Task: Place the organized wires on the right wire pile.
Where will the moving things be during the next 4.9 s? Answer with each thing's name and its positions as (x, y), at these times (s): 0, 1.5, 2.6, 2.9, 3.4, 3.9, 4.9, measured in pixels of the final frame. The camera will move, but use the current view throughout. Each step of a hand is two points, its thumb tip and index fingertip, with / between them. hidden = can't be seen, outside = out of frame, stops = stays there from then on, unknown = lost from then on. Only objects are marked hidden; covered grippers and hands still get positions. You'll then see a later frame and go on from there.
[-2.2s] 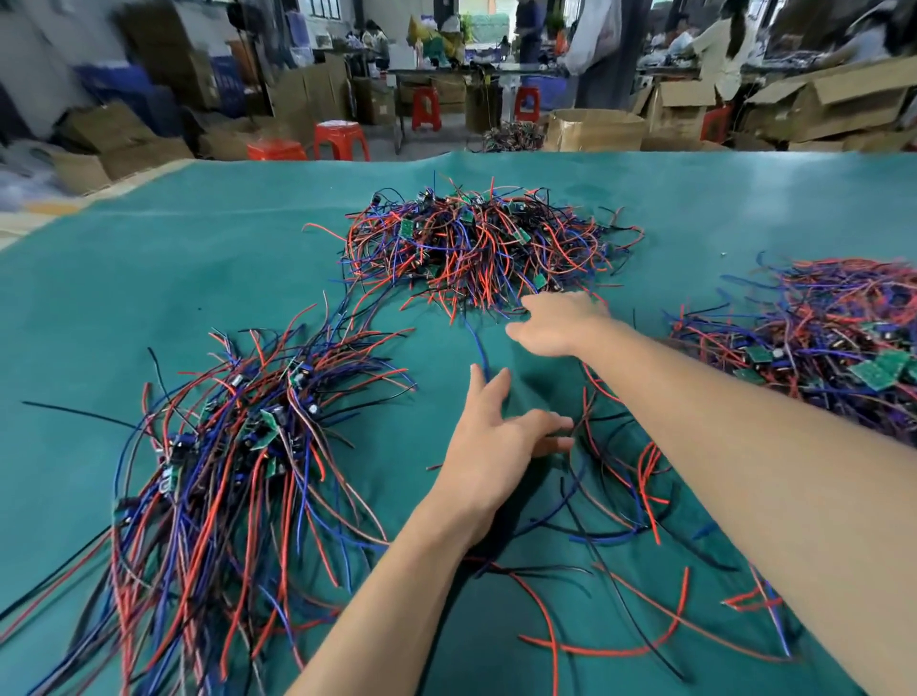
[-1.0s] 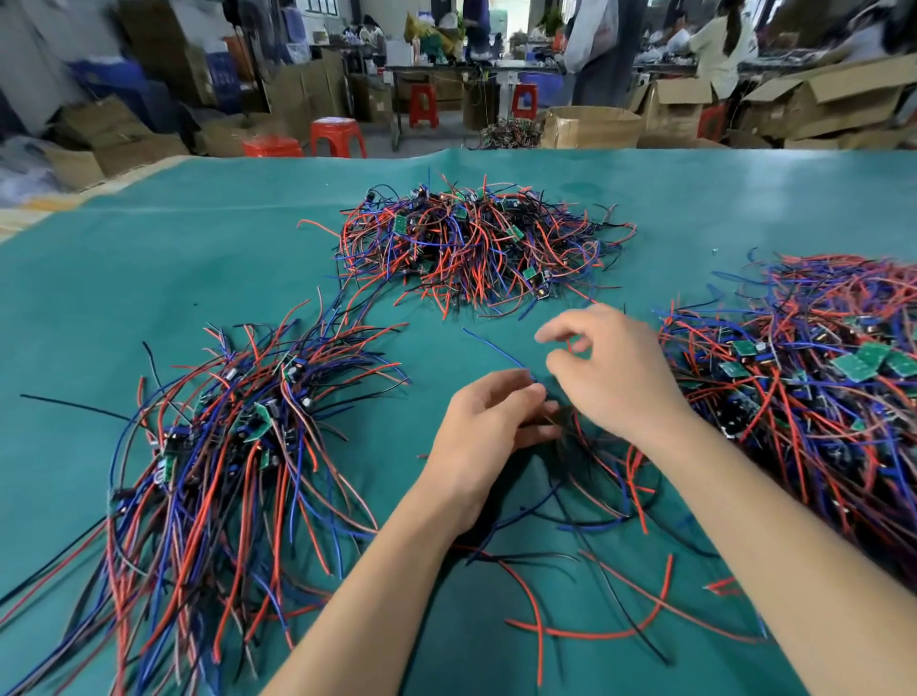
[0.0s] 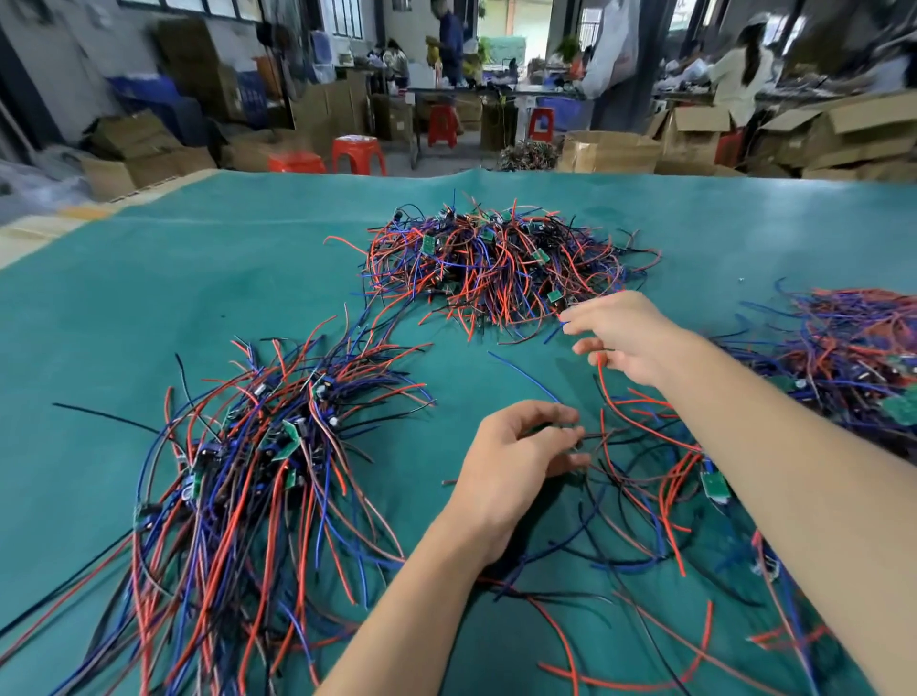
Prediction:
small green circuit board with red and black wires: hidden (573, 416) (567, 424) (568, 418) (561, 410) (580, 416) outside
left hand: (570, 437)/(582, 425) (565, 423)/(574, 425) (538, 411)/(545, 415) (539, 413)/(548, 415) (525, 412)/(533, 415) (564, 420)/(567, 425) (598, 457)/(595, 444)
right hand: (566, 332)/(558, 322) (577, 422)/(573, 408) (582, 416)/(585, 415) (605, 408)/(610, 409) (786, 371)/(814, 334) (583, 417)/(567, 404) (867, 306)/(903, 245)

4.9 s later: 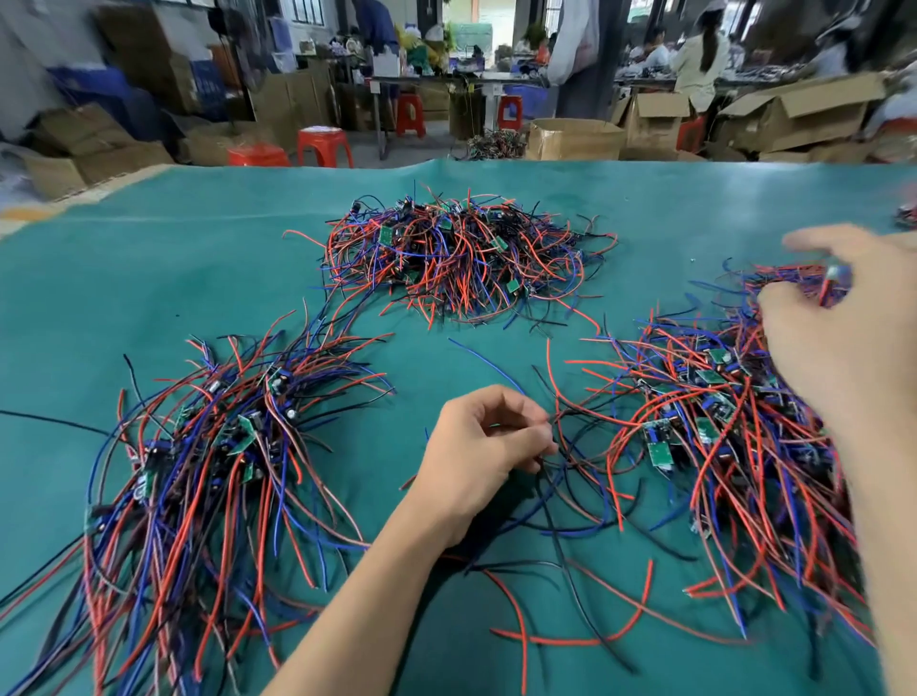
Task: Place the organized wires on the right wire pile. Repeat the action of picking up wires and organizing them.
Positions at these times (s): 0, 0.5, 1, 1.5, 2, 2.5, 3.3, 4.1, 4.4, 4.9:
small circuit board with red, black, blue and brown wires: hidden hidden hidden hidden (512, 375) (503, 374) (469, 382) (523, 390) (533, 404) (552, 400)
left hand: (549, 433)/(544, 421) (550, 435)/(545, 422) (543, 432)/(545, 423) (539, 430)/(544, 427) (502, 379)/(519, 387) (487, 365)/(529, 380) (459, 368)/(498, 381) (519, 379)/(496, 423) (535, 386)/(555, 423) (547, 415)/(576, 443)
right hand: (784, 278)/(815, 221) (529, 320)/(509, 296) (527, 313)/(519, 297) (547, 325)/(529, 317) (531, 424)/(522, 430) (527, 438)/(515, 441) (606, 383)/(591, 392) (542, 389)/(533, 396) (543, 389)/(524, 383) (565, 377)/(567, 411)

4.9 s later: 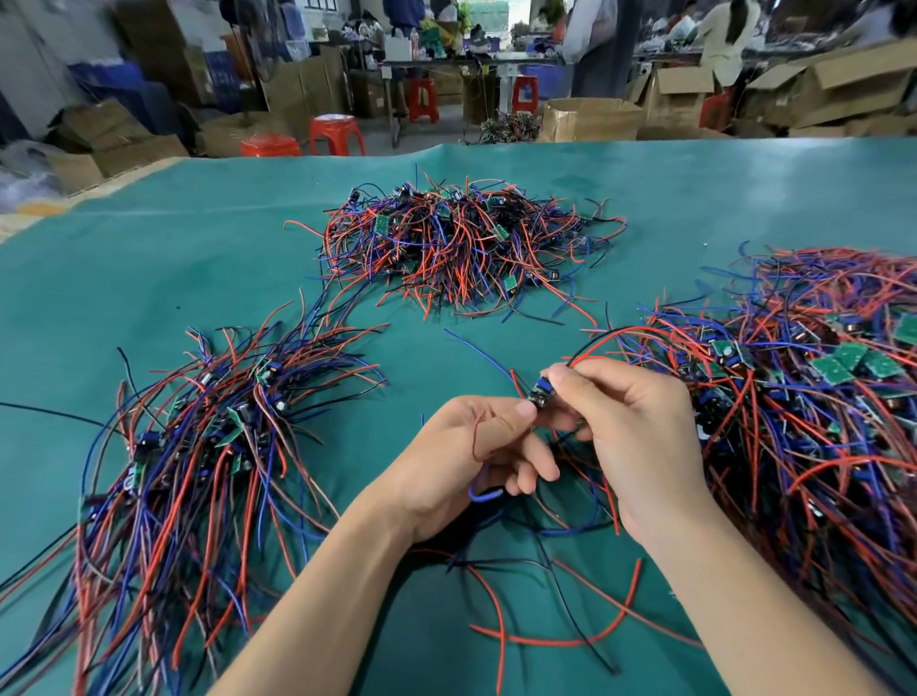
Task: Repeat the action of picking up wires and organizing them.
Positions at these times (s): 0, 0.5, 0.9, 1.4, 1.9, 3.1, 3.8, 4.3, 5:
small circuit board with red, black, blue and brown wires: (542, 393) (548, 400) (566, 397) (564, 412) (568, 415) (625, 336) (239, 290) hidden hidden
small green circuit board with red and blue wires: (510, 283) (510, 283) (510, 283) (510, 283) (510, 283) (510, 283) (510, 283) (506, 282) (568, 283)
left hand: (535, 408)/(566, 437) (544, 417)/(564, 457) (544, 430)/(558, 476) (556, 434)/(561, 444) (554, 437)/(558, 449) (561, 439)/(574, 456) (500, 467)/(502, 460) (544, 433)/(565, 445) (534, 427)/(557, 423)
right hand: (555, 369)/(557, 404) (557, 376)/(561, 384) (627, 344)/(624, 350) (619, 344)/(617, 338) (759, 311)/(746, 315) (620, 329)/(607, 345) (165, 292)/(300, 328) (512, 304)/(504, 281) (560, 274)/(564, 272)

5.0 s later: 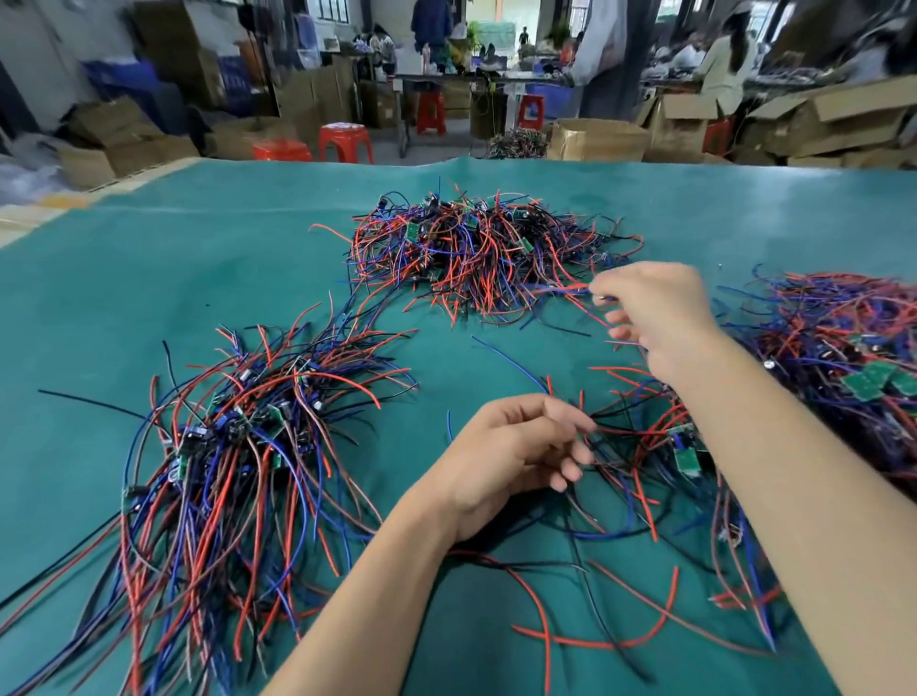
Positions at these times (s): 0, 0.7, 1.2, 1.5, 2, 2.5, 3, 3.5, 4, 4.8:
small green circuit board with red and blue wires: (599, 297) (579, 397) (570, 424) (570, 430) (566, 431) (568, 421) (571, 420) (569, 410) (608, 382) (584, 411)
left hand: (571, 435)/(594, 432) (548, 394)/(575, 405) (554, 403)/(576, 412) (557, 409)/(562, 413) (552, 408)/(558, 410) (556, 410)/(564, 410) (572, 411)/(574, 402) (551, 404)/(543, 405) (534, 400)/(515, 399) (571, 388)/(577, 427)
right hand: (591, 288)/(595, 286) (573, 380)/(560, 397) (563, 409)/(557, 409) (568, 418)/(567, 417) (551, 412)/(565, 412) (558, 403)/(567, 404) (560, 403)/(562, 398) (570, 392)/(576, 396) (614, 366)/(619, 369) (581, 386)/(593, 400)

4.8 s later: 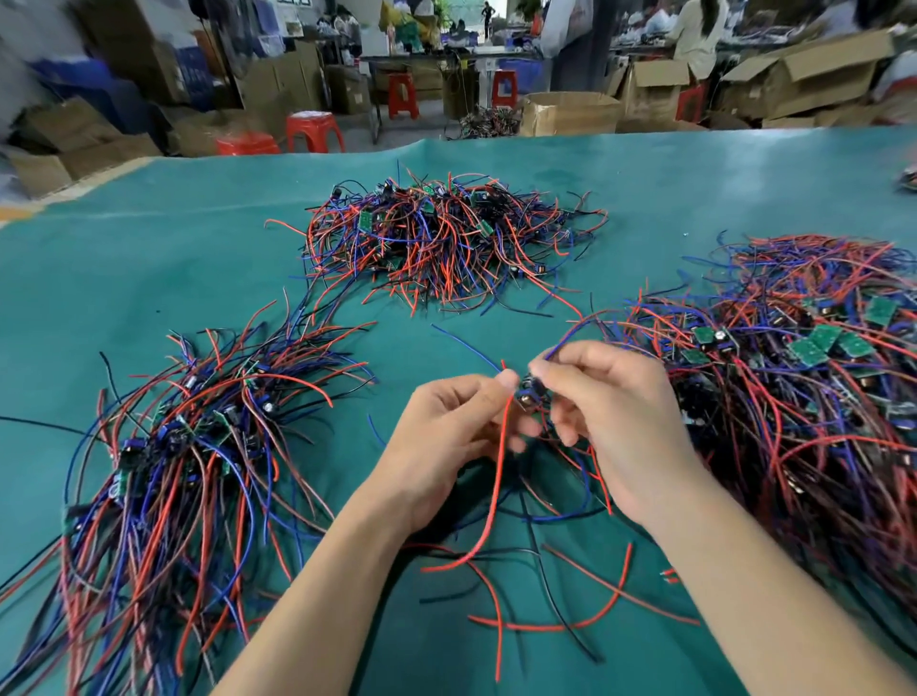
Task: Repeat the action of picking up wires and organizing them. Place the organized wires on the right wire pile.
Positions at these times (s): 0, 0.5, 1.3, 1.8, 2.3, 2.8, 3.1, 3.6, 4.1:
small green circuit board with red and blue wires: (529, 393) (540, 415) (553, 375) hidden hidden hidden hidden hidden hidden
small circuit board with long red, blue and brown wires: hidden hidden hidden hidden hidden (514, 275) (464, 348) (486, 350) (540, 362)
left hand: (517, 371)/(526, 410) (548, 411)/(543, 443) (518, 398)/(546, 408) (512, 402)/(534, 404) (511, 401)/(531, 404) (506, 398)/(521, 387) (458, 348)/(490, 361) (488, 382)/(515, 391) (542, 431)/(564, 443)
right hand: (532, 368)/(541, 381) (598, 336)/(595, 349) (551, 358)/(533, 348) (731, 249)/(735, 242) (537, 310)/(539, 299) (536, 293)/(529, 274) (515, 393)/(495, 371) (526, 378)/(528, 390) (548, 356)/(547, 354)

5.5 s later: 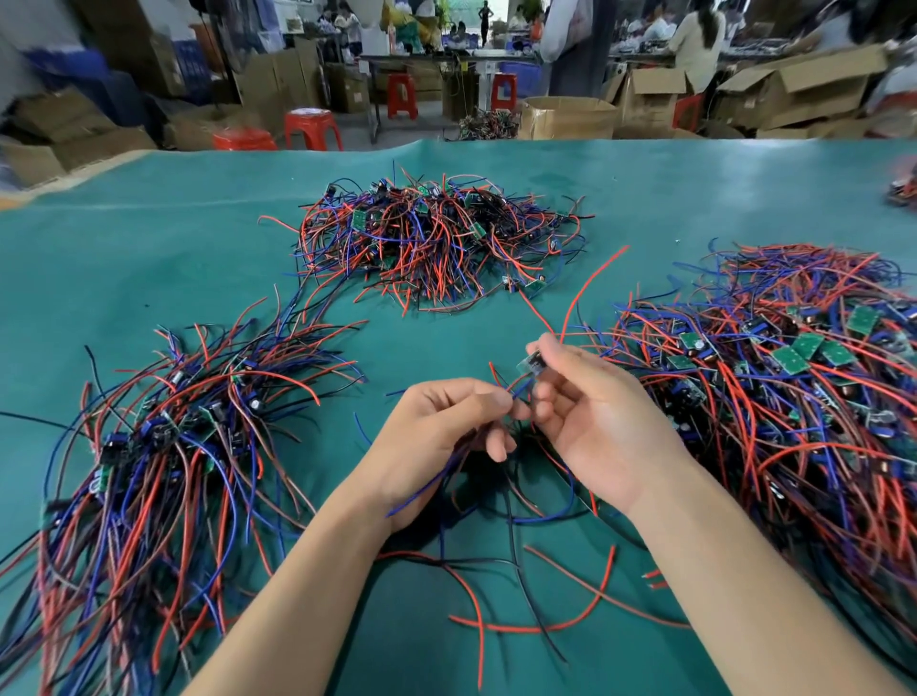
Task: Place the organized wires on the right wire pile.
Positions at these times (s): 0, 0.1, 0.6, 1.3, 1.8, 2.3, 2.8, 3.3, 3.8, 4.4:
small circuit board with long red, blue and brown wires: (534, 364) (570, 341) (522, 385) (528, 398) (629, 335) (523, 392) (539, 390) (512, 365) (805, 313) hidden
left hand: (514, 400)/(528, 418) (508, 400)/(525, 418) (513, 400)/(524, 420) (522, 413)/(528, 430) (517, 432)/(521, 466) (517, 393)/(539, 442) (527, 417)/(538, 445) (507, 402)/(535, 402) (507, 416)/(525, 409) (506, 413)/(521, 405)
right hand: (540, 344)/(534, 350) (586, 316)/(573, 328) (525, 358)/(521, 369) (514, 369)/(521, 375) (626, 304)/(630, 326) (519, 349)/(519, 383) (609, 316)/(614, 365) (483, 375)/(496, 368) (787, 353)/(815, 286) (542, 315)/(561, 315)

